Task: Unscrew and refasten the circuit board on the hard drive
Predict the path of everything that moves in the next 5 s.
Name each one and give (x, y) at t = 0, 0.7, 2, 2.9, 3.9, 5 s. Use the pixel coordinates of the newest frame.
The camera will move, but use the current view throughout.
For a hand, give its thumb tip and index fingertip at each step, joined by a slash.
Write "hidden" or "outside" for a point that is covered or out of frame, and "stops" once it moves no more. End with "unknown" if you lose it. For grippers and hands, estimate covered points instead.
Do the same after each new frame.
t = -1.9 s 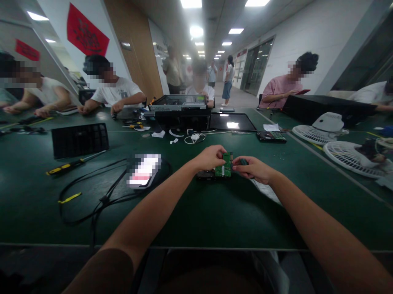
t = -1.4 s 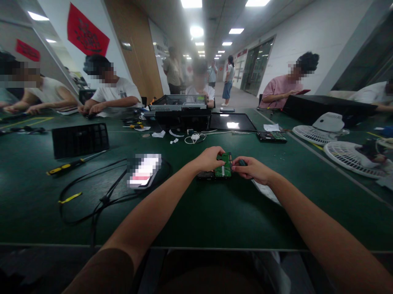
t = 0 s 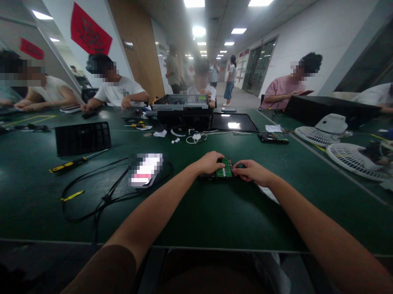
green circuit board: (224, 170) (224, 170) (225, 171) (226, 173) (230, 171) (232, 179)
black hard drive: (216, 175) (216, 175) (219, 176) (222, 176) (225, 172) (230, 179)
dark green-handled screwdriver: (241, 167) (241, 166) (289, 158) (288, 158) (246, 163) (244, 165)
left hand: (224, 166)/(226, 161) (224, 166)/(226, 159) (229, 170)/(229, 164) (220, 187)/(230, 164) (224, 183)/(230, 165) (222, 186)/(235, 172)
right hand: (232, 172)/(233, 170) (232, 172)/(233, 171) (286, 163)/(289, 161) (283, 161)/(287, 161) (237, 166)/(236, 165) (237, 166)/(236, 166)

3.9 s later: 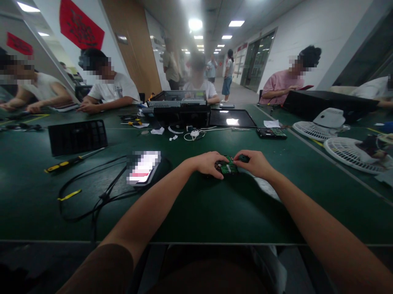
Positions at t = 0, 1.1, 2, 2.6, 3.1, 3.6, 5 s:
green circuit board: (228, 167) (231, 174) (231, 175) (231, 175) (231, 175) (231, 173) (233, 171)
dark green-handled screwdriver: (244, 158) (242, 161) (241, 160) (244, 159) (243, 161) (260, 146) (249, 146)
left hand: (222, 179)/(228, 161) (220, 182)/(233, 168) stops
right hand: (235, 162)/(235, 161) (235, 162)/(234, 162) (234, 161)/(233, 162) (238, 160)/(236, 160) (238, 162)/(235, 163) (256, 141)/(254, 140) (245, 145)/(250, 140)

